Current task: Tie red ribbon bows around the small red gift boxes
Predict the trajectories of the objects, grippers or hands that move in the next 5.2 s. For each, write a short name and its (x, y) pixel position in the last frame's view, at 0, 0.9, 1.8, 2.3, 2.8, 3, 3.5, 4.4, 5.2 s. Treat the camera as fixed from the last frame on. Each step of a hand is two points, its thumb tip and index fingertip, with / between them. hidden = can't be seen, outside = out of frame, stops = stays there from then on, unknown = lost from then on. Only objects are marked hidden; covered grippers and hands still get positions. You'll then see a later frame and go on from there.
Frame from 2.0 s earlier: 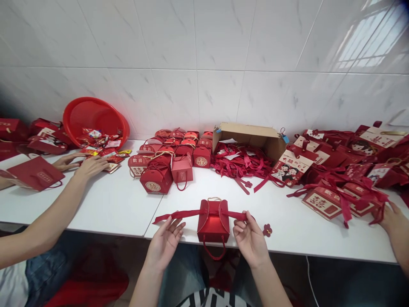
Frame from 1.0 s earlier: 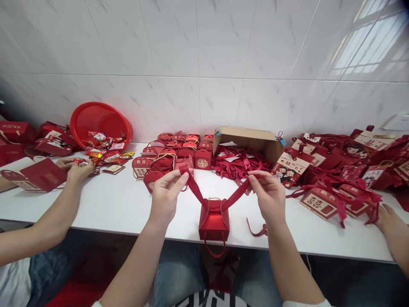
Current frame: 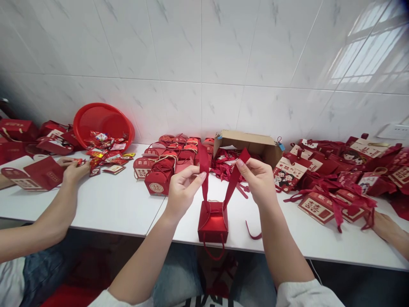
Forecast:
red satin ribbon: (214, 203) (218, 178) (213, 188) (216, 180) (215, 212) stops
left hand: (206, 175)/(205, 172) (217, 177)/(219, 178) (210, 183)/(213, 188) (202, 193)/(206, 181) (161, 230)/(160, 228) (182, 218)/(181, 214) (208, 215)/(202, 202) (203, 210)/(199, 211) (207, 211)/(202, 212)
right hand: (237, 161)/(232, 169) (221, 174)/(215, 170) (225, 185)/(212, 190) (236, 184)/(228, 180) (272, 218)/(272, 213) (263, 208)/(263, 200) (223, 211)/(230, 214) (238, 210)/(233, 214) (219, 210)/(214, 211)

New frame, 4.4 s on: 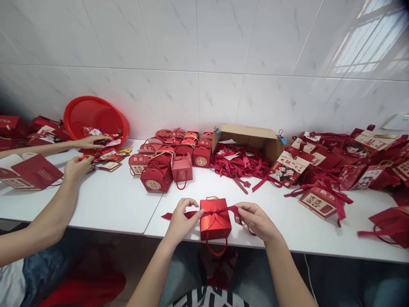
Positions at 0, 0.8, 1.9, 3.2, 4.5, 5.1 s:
shiny red gift box: (215, 219) (214, 220) (215, 224) (217, 226) (214, 227) (213, 232)
red satin ribbon: (215, 212) (213, 210) (215, 201) (216, 212) (215, 216) (213, 217)
left hand: (201, 209)/(197, 209) (205, 210)/(200, 211) (217, 195)/(220, 192) (212, 211)/(213, 214) (207, 213)/(213, 215) (206, 216)/(212, 215)
right hand: (237, 209)/(232, 213) (218, 209)/(213, 210) (215, 211)/(217, 222) (218, 213)/(215, 219) (225, 218)/(221, 213) (221, 212)/(212, 210)

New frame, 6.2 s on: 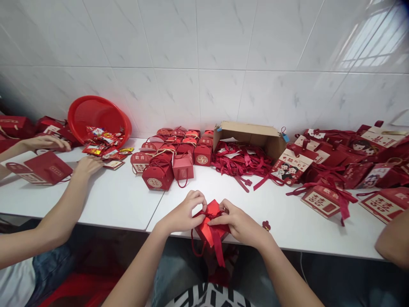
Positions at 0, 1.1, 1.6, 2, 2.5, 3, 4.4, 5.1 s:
shiny red gift box: (213, 224) (213, 226) (213, 226) (214, 227) (215, 227) (215, 226) (217, 227) (270, 189)
red satin ribbon: (213, 223) (215, 225) (215, 223) (216, 220) (217, 220) (217, 219) (217, 219) (275, 182)
left hand: (202, 216)/(207, 214) (210, 216)/(207, 219) (210, 211)/(206, 215) (216, 212)/(209, 218) (218, 216)/(212, 219) (217, 212)/(202, 218) (192, 202)/(196, 202) (195, 212)/(194, 211)
right hand: (222, 223)/(206, 224) (223, 223)/(207, 225) (225, 220)/(211, 225) (223, 212)/(224, 210) (228, 206)/(237, 205) (228, 204)/(236, 205) (242, 221)/(236, 204) (263, 192)/(287, 178)

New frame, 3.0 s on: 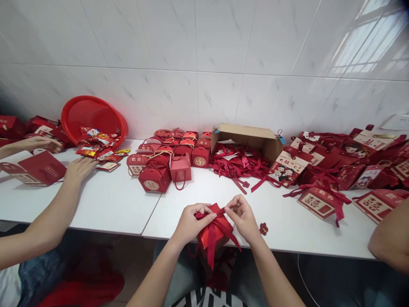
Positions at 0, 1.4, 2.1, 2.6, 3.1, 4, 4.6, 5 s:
shiny red gift box: (213, 229) (215, 229) (267, 191) (290, 190) stops
red satin ribbon: (215, 221) (215, 221) (272, 184) (294, 181) stops
red gift box with printed characters: (180, 169) (180, 169) (180, 169) (180, 169) (182, 165) (200, 206) (204, 211) (204, 212)
red satin ribbon: hidden hidden (260, 183) (260, 183) (260, 183) (262, 184) (281, 221) (246, 222)
left hand: (215, 214)/(200, 220) (190, 204)/(194, 204) (193, 214)/(192, 213) (182, 185)/(180, 179) (192, 168)/(191, 167) (196, 207)/(191, 182) (196, 204)/(192, 203) (200, 209)/(206, 202)
right hand: (226, 206)/(234, 206) (240, 223)/(234, 206) (261, 194)/(284, 180) (292, 211)/(303, 202) (290, 222)/(288, 218) (256, 191)/(253, 192) (318, 219)/(325, 217) (219, 201)/(221, 202)

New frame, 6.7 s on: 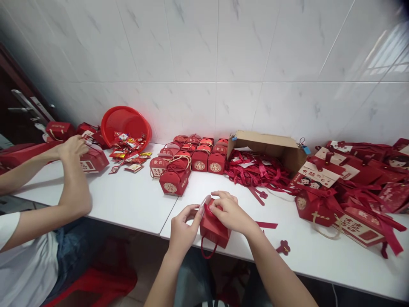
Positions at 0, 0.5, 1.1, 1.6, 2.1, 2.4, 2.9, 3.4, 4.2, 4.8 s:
red gift box with printed characters: (215, 224) (217, 225) (219, 227) (220, 228) (225, 227) stops
red satin ribbon: (236, 220) (236, 219) (236, 220) (236, 220) (220, 211) (223, 212) (224, 211) (227, 211) stops
left hand: (202, 212)/(202, 209) (202, 216)/(201, 214) (204, 218)/(202, 216) (206, 204)/(204, 213) (178, 213)/(175, 219) (203, 227)/(206, 227) (186, 203)/(189, 200) (188, 192)/(189, 190) (218, 184)/(220, 177) (219, 183)/(222, 178)
right hand: (211, 206)/(211, 217) (212, 208)/(210, 217) (213, 210)/(213, 221) (212, 207)/(212, 218) (258, 229)/(255, 239) (246, 236)/(238, 231) (265, 212)/(262, 208) (273, 199)/(273, 195) (257, 183)/(252, 188) (255, 184)/(252, 187)

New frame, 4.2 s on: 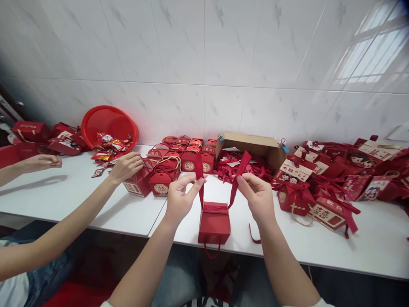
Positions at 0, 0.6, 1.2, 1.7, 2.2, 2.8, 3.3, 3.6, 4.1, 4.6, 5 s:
red satin ribbon: (215, 206) (215, 206) (215, 190) (214, 187) (216, 214) (215, 214) (216, 216) (216, 216) (216, 216) (215, 217) (221, 210)
left hand: (204, 181)/(206, 175) (205, 180)/(208, 176) (216, 190)/(218, 181) (206, 181)/(208, 179) (170, 218)/(171, 214) (211, 214)/(202, 203) (209, 215)/(198, 217) (210, 214)/(202, 214) (211, 216)/(203, 215) (209, 216)/(196, 211) (218, 216)/(218, 209)
right hand: (239, 178)/(235, 183) (238, 179)/(235, 183) (224, 189)/(214, 189) (229, 187)/(219, 179) (266, 224)/(262, 225) (224, 214)/(234, 226) (229, 215)/(236, 228) (221, 225)/(222, 202) (217, 226)/(217, 207) (229, 217)/(234, 223) (229, 214)/(223, 211)

